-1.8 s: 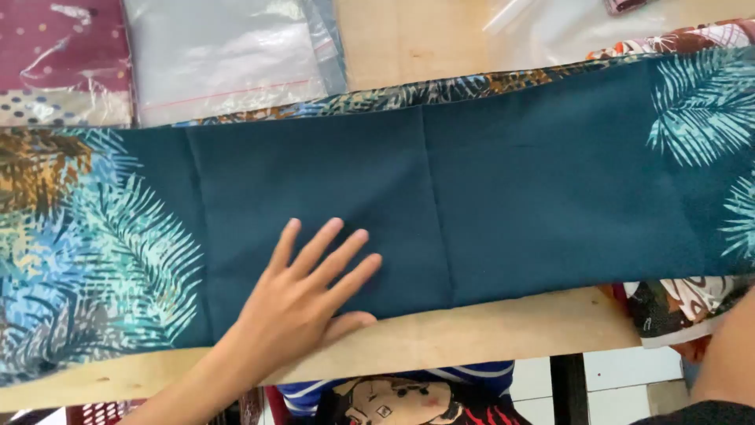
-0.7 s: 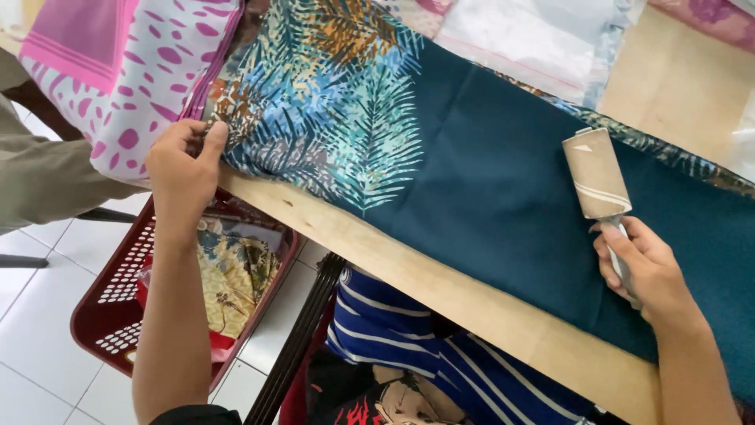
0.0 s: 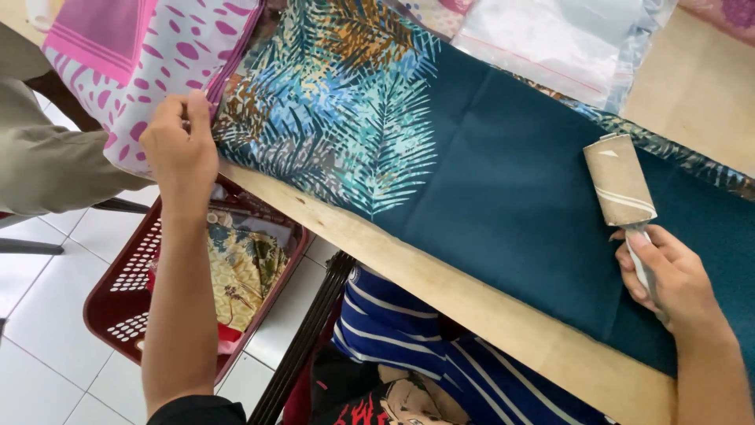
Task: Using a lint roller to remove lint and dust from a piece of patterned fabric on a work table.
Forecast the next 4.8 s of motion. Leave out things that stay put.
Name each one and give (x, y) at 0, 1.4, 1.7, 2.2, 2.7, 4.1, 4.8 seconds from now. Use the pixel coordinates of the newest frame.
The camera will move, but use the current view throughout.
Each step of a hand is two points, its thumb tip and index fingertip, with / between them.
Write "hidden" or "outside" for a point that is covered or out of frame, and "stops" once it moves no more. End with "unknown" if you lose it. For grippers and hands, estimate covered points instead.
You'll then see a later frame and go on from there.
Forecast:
lint roller with white handle: (622, 191) (528, 195) (554, 188) (546, 192) (542, 192) (546, 193) (424, 167)
teal fabric with leaf pattern: (484, 177) (472, 189) (482, 173) (478, 176) (476, 180) (481, 178) (481, 150)
left hand: (194, 91)/(206, 120) (248, 122)/(215, 129) (214, 82)/(223, 71) (223, 126)/(224, 140) (305, 163)/(298, 221) (222, 109)/(214, 112) (323, 181)/(304, 159)
right hand: (630, 232)/(614, 237) (544, 258)/(543, 240) (563, 244)/(555, 234) (555, 249)/(549, 233) (554, 250)/(548, 236) (556, 253)/(550, 234) (462, 204)/(461, 178)

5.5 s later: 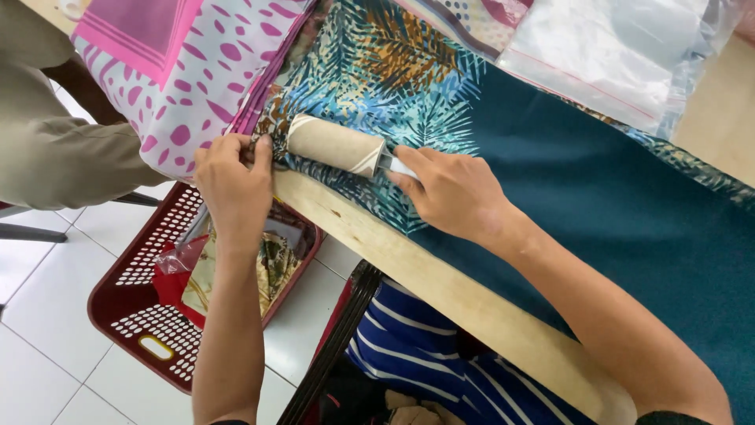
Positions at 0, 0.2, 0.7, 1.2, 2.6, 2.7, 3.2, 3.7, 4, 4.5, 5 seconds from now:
lint roller with white handle: (342, 149) (365, 110) (316, 135) (351, 58) (337, 142) (343, 137) outside (380, 45) outside (378, 31) (302, 147)
teal fabric with leaf pattern: (519, 189) (530, 176) (518, 176) (498, 207) (505, 164) stops
left hand: (267, 139)/(256, 155) (269, 140)/(257, 156) (268, 138)/(254, 161) (262, 142)/(261, 158) (317, 178)/(297, 159) (321, 191)/(316, 171) (316, 164)/(308, 182) (362, 173)/(335, 123) (361, 177)/(337, 123) (361, 176)/(337, 121) (325, 210)/(314, 179)
right hand: (396, 177)/(397, 157) (409, 142)/(418, 128) (374, 167)/(385, 160) (395, 95)/(415, 105) (389, 163)/(413, 184) (392, 157)/(418, 174) (451, 36)/(464, 63) (416, 73)/(443, 94) (436, 25)/(459, 53) (416, 59)/(436, 83) (347, 163)/(380, 176)

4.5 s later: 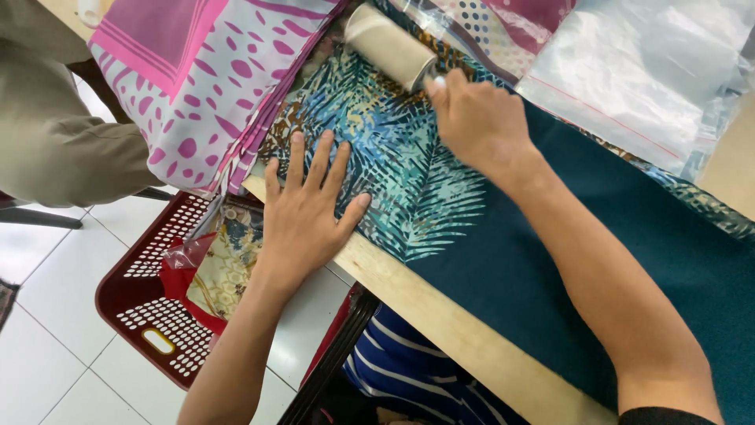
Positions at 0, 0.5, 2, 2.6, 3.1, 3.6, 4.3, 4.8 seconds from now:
lint roller with white handle: (395, 52) (309, 168) (396, 117) (396, 126) (428, 85) (482, 22) (459, 31) (392, 213)
left hand: (368, 198)/(347, 141) (329, 231)/(320, 197) (319, 206)/(287, 162) (330, 228)/(326, 201) (363, 163)/(348, 141) (386, 167)/(347, 101) (374, 159)/(345, 100) (348, 149)/(339, 104)
right hand: (432, 83)/(452, 106) (354, 188)/(387, 200) (433, 157)/(461, 177) (431, 167)/(459, 179) (469, 130)/(490, 152) (510, 67)/(522, 91) (497, 73)/(503, 122) (449, 247)/(454, 236)

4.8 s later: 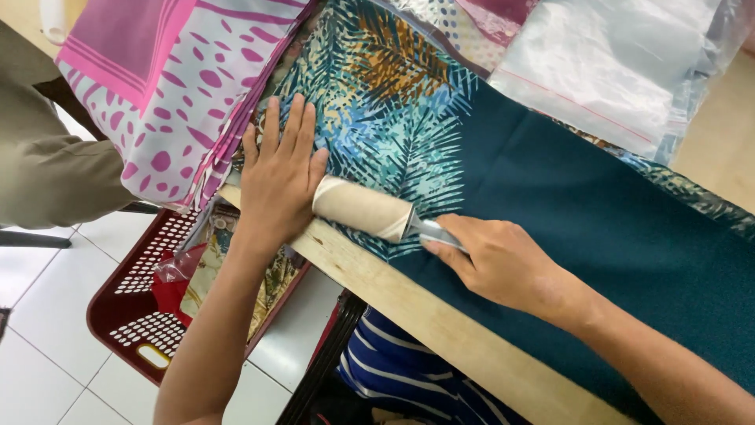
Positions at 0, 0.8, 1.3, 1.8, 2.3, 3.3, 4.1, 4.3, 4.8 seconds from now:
lint roller with white handle: (372, 213) (410, 176) (460, 123) (466, 104) (420, 145) (460, 56) (503, 119) (503, 147) (455, 264)
left hand: (325, 151)/(313, 106) (323, 150)/(311, 105) (331, 142)/(317, 100) (407, 201)/(370, 111) (411, 203)/(369, 109) (406, 204)/(373, 111) (372, 193)/(385, 145) (382, 221)/(391, 172) (395, 263)/(399, 256)
right hand: (430, 243)/(435, 231) (454, 225)/(478, 219) (502, 178)/(522, 181) (502, 151)/(524, 156) (468, 184)/(488, 191) (495, 118)/(513, 130) (541, 168)/(561, 182) (547, 207)/(570, 216) (512, 308)/(534, 319)

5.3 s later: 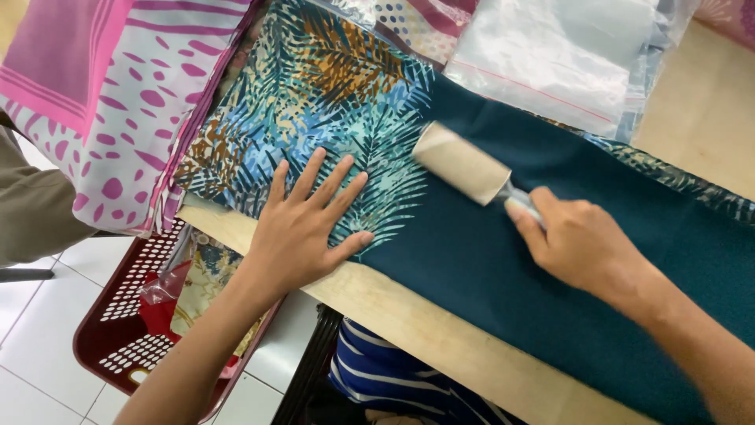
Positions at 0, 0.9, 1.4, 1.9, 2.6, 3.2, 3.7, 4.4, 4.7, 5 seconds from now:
lint roller with white handle: (470, 168) (500, 88) (478, 100) (441, 285) (534, 139) (524, 146) (481, 215) (524, 170) (496, 210) (548, 131)
left hand: (372, 238)/(368, 176) (378, 261)/(352, 165) (376, 260)/(351, 164) (382, 222)/(399, 187) (423, 281)/(406, 185) (423, 282)/(401, 180) (443, 239)/(401, 173) (459, 250)/(428, 160) (458, 272)/(428, 160) (459, 272)/(427, 159)
right hand: (515, 216)/(537, 221) (536, 143)/(563, 151) (516, 150)/(544, 159) (505, 322)/(530, 326) (575, 206)/(602, 211) (572, 196)/(604, 199) (540, 259)/(569, 259) (577, 227)/(597, 229) (551, 252)/(578, 252) (587, 188)/(621, 193)

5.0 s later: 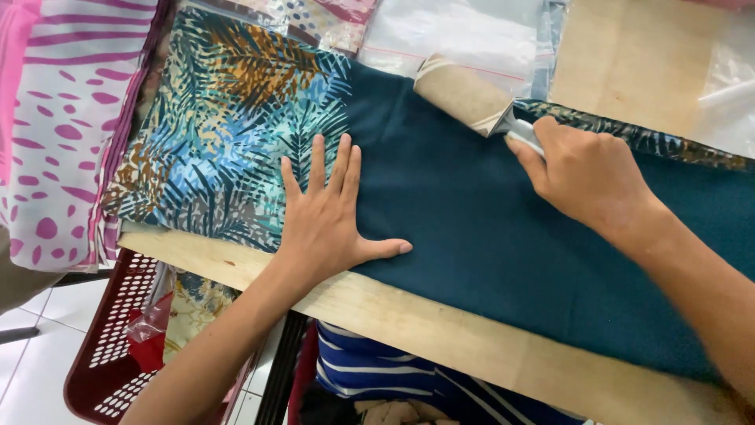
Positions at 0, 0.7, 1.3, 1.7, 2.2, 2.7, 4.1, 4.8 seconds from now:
lint roller with white handle: (471, 100) (471, 113) (468, 93) (447, 193) (419, 182) (448, 116) (443, 222) (480, 207)
left hand: (408, 249)/(357, 145) (392, 286)/(393, 263) (390, 285)/(394, 263) (388, 284)/(394, 261) (389, 285)/(394, 262) (389, 294)/(388, 269) (370, 194)/(394, 168) (400, 303)/(398, 264)
right hand: (516, 148)/(548, 148) (515, 155)/(546, 158) (512, 138)/(546, 139) (503, 217)/(522, 212) (474, 208)/(502, 202) (502, 162)/(519, 155) (504, 263)/(525, 261) (529, 259)/(549, 249)

